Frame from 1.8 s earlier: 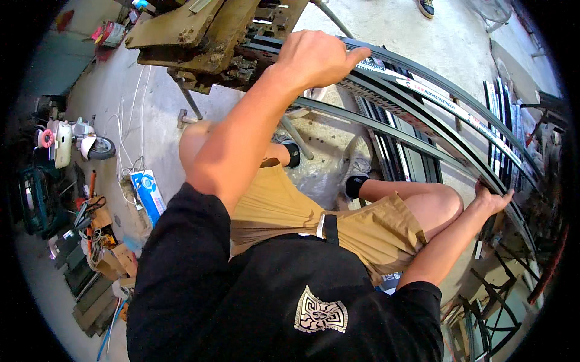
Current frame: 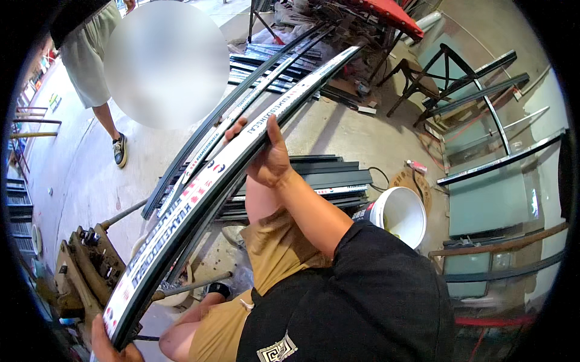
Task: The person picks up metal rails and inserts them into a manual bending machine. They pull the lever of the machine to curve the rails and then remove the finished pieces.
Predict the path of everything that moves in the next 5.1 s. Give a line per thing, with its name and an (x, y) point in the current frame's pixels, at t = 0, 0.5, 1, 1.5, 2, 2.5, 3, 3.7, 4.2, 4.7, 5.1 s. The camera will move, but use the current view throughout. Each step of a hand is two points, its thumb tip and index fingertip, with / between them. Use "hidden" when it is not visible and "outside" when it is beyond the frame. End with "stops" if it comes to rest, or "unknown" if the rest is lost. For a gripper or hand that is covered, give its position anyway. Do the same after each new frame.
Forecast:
dark metal rail with white printed film: (243, 147) (272, 176) (368, 151) (367, 88) outside outside (88, 13) (86, 256) (134, 234) (211, 154) (246, 135)
right hand: (279, 109)/(251, 117) (330, 193)/(272, 166) (491, 173)/(459, 116) (490, 103)/(471, 65) outside unknown

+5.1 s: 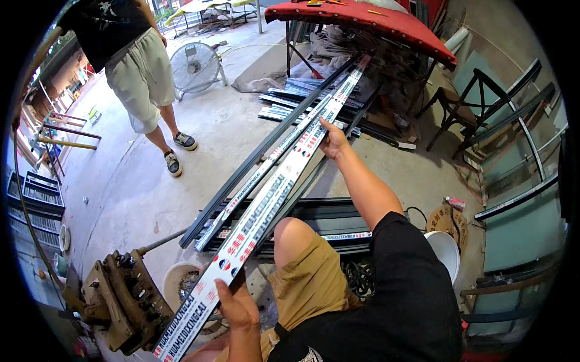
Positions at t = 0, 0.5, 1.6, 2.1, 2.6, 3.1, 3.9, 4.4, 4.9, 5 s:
dark metal rail with white printed film: (285, 176) (262, 169) (266, 153) stops
dark metal rail with white printed film: (315, 174) (315, 174) (286, 211) (271, 200) (258, 200) (271, 200) (277, 200) (271, 193) (276, 180) (270, 183)
left hand: (213, 280)/(216, 263) (220, 208)/(235, 199) (242, 301)/(245, 295) unknown
right hand: (320, 116)/(315, 118) (257, 161)/(257, 168) (275, 242)/(264, 233) (263, 220)/(257, 212) (266, 204)/(260, 197) (276, 201)/(270, 195) (273, 212)/(265, 203) (266, 206)/(260, 198) (297, 152)/(303, 149) (296, 143)/(284, 150)

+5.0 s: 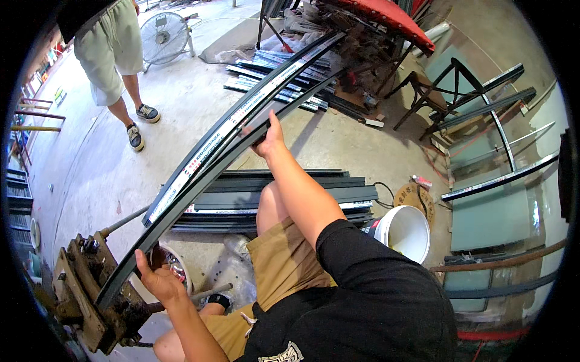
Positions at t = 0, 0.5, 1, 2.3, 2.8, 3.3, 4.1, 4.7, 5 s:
dark metal rail with white printed film: (240, 147) (214, 162) (199, 177) (173, 181) (170, 180) (173, 181) (199, 184) (195, 189) (187, 193)
left hand: (134, 251)/(140, 242) (129, 242)/(135, 237) (131, 233)/(137, 229) (105, 246)/(115, 236) (106, 246)/(116, 235) (108, 246)/(119, 237) (128, 245)/(139, 230) (127, 253)/(138, 239) (123, 259)/(133, 245)
right hand: (268, 109)/(254, 116) (286, 100)/(269, 103) (270, 103)/(261, 104) (236, 109)/(233, 111) (236, 110)/(232, 112) (234, 110)/(229, 113) (275, 105)/(268, 105) (264, 109)/(257, 108) (255, 110)/(250, 111)

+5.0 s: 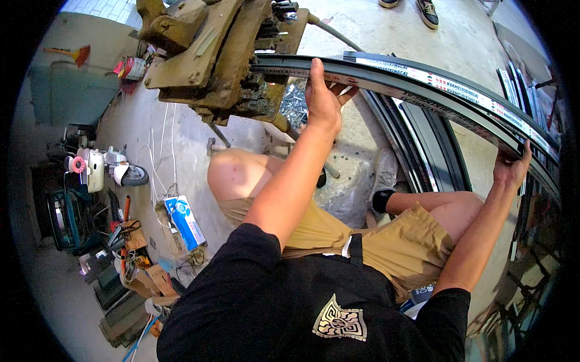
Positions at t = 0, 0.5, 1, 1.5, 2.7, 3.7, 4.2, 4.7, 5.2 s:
dark metal rail with white printed film: (440, 103) (435, 102) (434, 104) (436, 104) (439, 93) (440, 102) (466, 119) (518, 162) (502, 149)
left hand: (314, 59)/(336, 62) (307, 59)/(326, 61) (309, 59)/(326, 61) (308, 59)/(326, 60) (348, 39)/(341, 36) (350, 48)/(340, 49) (412, 66)/(393, 67) (429, 117)/(412, 92) (420, 106)/(399, 82)
right hand: (526, 140)/(521, 131) (521, 137)/(515, 130) (517, 137)/(511, 129) (519, 136)/(514, 128) (539, 145)/(532, 131) (526, 135)/(517, 127) (541, 155)/(534, 141) (542, 172)/(532, 165) (527, 163)/(511, 158)

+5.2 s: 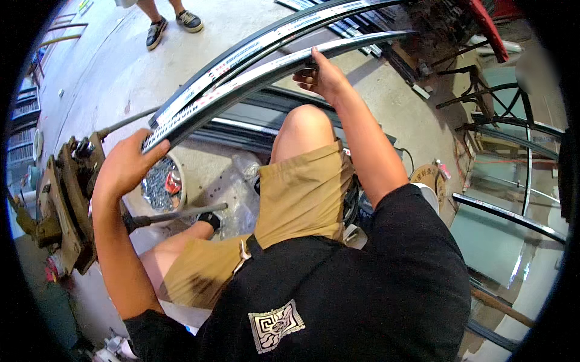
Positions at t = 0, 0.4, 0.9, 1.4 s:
dark metal rail with white printed film: (265, 76) (262, 82) (245, 77) (222, 99)
left hand: (164, 145)/(150, 143) (170, 145)/(152, 139) (168, 137)/(151, 110) (144, 162)/(131, 142)
right hand: (315, 49)/(300, 63) (280, 124)/(283, 104) (331, 35)/(330, 44) (311, 43)/(302, 43)

